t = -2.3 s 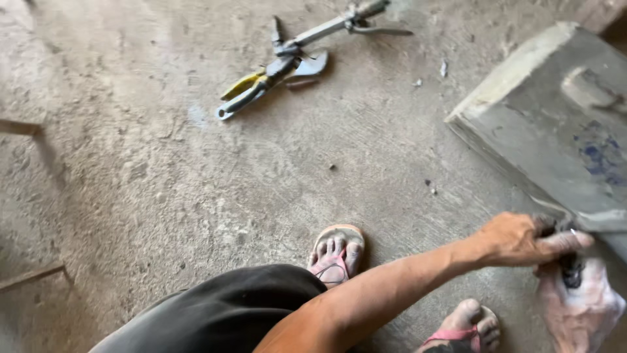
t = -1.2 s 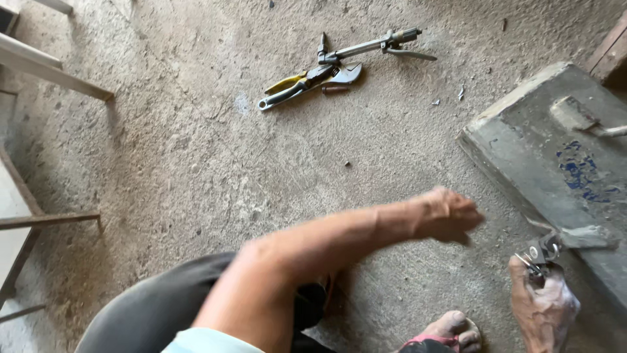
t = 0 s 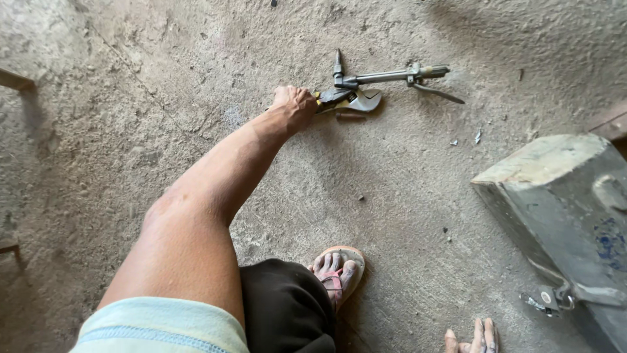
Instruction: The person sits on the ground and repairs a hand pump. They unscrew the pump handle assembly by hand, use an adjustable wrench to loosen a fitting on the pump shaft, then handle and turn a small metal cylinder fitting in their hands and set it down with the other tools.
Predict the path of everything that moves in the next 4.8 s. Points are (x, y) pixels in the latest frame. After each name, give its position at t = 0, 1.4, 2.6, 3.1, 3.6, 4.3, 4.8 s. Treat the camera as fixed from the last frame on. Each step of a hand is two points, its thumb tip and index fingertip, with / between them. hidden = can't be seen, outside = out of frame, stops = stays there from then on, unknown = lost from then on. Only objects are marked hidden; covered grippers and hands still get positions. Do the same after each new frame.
metal cutting torch with lever: (385, 76) (390, 79) outside (582, 335) (587, 339) (570, 343) outside
yellow-handled pliers: (319, 101) (325, 151) stops
left hand: (310, 116)/(305, 107) (374, 82)/(376, 70) (503, 334)/(534, 341) (542, 302)/(579, 287) (520, 285)/(554, 265) (513, 279)/(521, 266) (502, 275)/(525, 276)
right hand: (446, 319)/(483, 307) (442, 322)/(477, 316) outside outside outside outside outside

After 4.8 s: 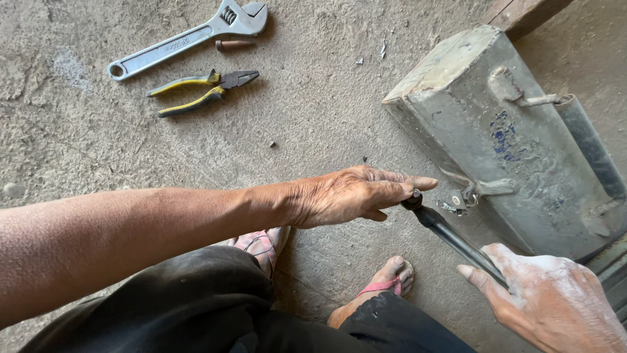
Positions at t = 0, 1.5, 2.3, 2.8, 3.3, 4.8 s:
metal cutting torch with lever: (465, 250) (477, 231) (440, 258) (444, 273) (446, 275) (440, 288)
left hand: (404, 186)/(431, 182) (407, 202)/(435, 172) (401, 200)/(430, 185) (395, 203)/(426, 187) (393, 203)/(411, 199) (394, 222)/(407, 229)
right hand: (471, 274)/(492, 270) (475, 257)/(505, 255) (444, 276)/(466, 285) (450, 294)/(451, 296) (451, 297)/(449, 298) (447, 316)/(455, 319)

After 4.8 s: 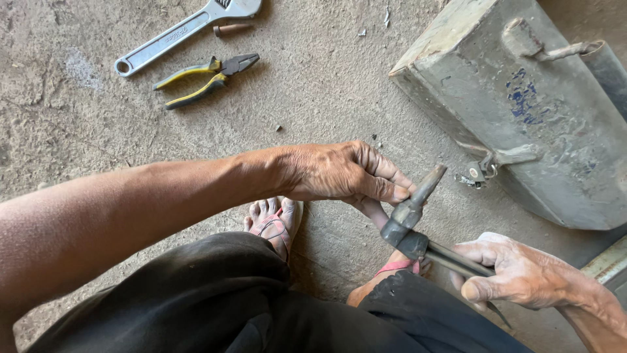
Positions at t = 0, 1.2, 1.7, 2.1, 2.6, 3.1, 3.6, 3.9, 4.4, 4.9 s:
metal cutting torch with lever: (456, 261) (358, 109) (346, 111) (344, 111) (343, 112) (313, 105) (281, 83) (278, 86) (269, 137) (285, 152)
silver adjustable wrench: (190, 26) (171, 7) (188, 4) outside (486, 71) (419, 107) (389, 136) (391, 144) (393, 140) (395, 150)
left hand: (402, 195)/(417, 202) (189, 46)/(164, 18) (172, 37)/(159, 40) (336, 114)/(324, 101) (354, 153)/(382, 135) (324, 123)/(325, 105) (307, 69)/(300, 85) (294, 61)/(303, 86) (272, 142)/(276, 156) (277, 146)/(285, 162)
right hand: (464, 290)/(475, 294) (358, 126)/(368, 118) (350, 125)/(354, 115) (348, 31)/(342, 28) (493, 72)/(472, 88) (382, 117)/(397, 130) (357, 129)/(379, 134) (361, 130)/(379, 135) (352, 137)/(377, 137) (360, 143)/(384, 149)

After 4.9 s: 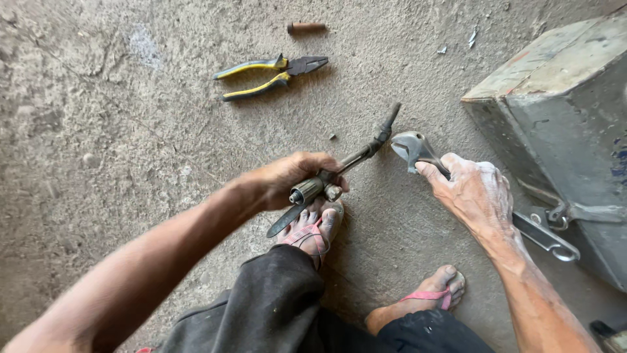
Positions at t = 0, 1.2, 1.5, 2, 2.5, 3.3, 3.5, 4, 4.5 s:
metal cutting torch with lever: (343, 167) (364, 128) (365, 130) (365, 129) (366, 132) (372, 141) (372, 140) (374, 145) (379, 149)
silver adjustable wrench: (472, 191) (456, 167) (468, 173) (466, 174) (458, 169) (449, 177) (448, 175) (452, 179) (443, 179)
left hand: (336, 160)/(341, 177) (377, 144)/(364, 134) (379, 149)/(364, 132) (373, 146)/(364, 128) (374, 148)/(366, 127) (381, 155)/(370, 143) (381, 155)/(370, 145) (383, 160)/(373, 147) (386, 165)/(378, 151)
right hand: (422, 169)/(445, 179) (428, 144)/(441, 164) (437, 145)/(446, 159) (441, 140)/(444, 170) (433, 136)/(441, 165) (419, 136)/(426, 160) (424, 140)/(429, 162) (419, 139)/(428, 161) (418, 137)/(428, 162)

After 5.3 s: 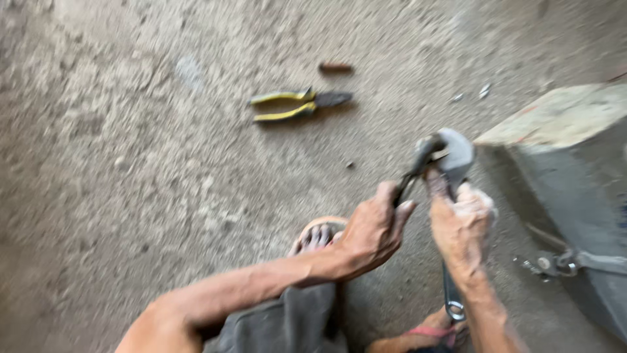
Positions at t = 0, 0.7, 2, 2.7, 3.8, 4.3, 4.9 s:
metal cutting torch with lever: (402, 191) (401, 196) (386, 200) (381, 207) (379, 209) (379, 212) (370, 207)
silver adjustable wrench: (453, 216) (450, 221) (418, 209) (411, 216) (414, 219) (412, 220) (406, 208)
left hand: (407, 205)/(396, 193) (398, 215)/(402, 198) (381, 209)/(387, 222) (378, 229)/(381, 238) (377, 228)/(379, 240) (380, 232)/(380, 240) (362, 224)/(379, 240)
right hand: (428, 172)/(442, 201) (429, 175)/(428, 189) (422, 240)/(412, 247) (405, 258)/(408, 273) (414, 259)/(424, 264) (406, 265)/(416, 272) (403, 236)/(408, 249)

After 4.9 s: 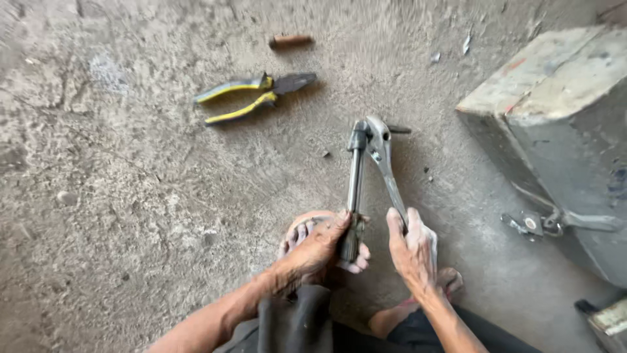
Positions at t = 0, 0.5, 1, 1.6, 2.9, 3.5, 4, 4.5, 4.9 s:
metal cutting torch with lever: (354, 191) (353, 182) (371, 235) (362, 228) (365, 228) (364, 226) (365, 222) (362, 221) (360, 219)
silver adjustable wrench: (391, 184) (404, 197) (389, 206) stops
left hand: (348, 212)/(367, 224) (353, 208)/(367, 220) (348, 276)/(345, 266) (341, 264)/(336, 271) (343, 261)/(336, 277) (345, 260)/(345, 269) (347, 257)/(348, 268) (345, 253)/(345, 269) (342, 251)/(346, 266)
right hand: (392, 215)/(397, 224) (411, 212)/(420, 204) (459, 172)/(434, 197) (430, 185)/(426, 191) (418, 200)/(440, 163) (428, 165)/(415, 180) (420, 181)/(422, 180) (416, 188)/(434, 168) (422, 171)/(414, 178)

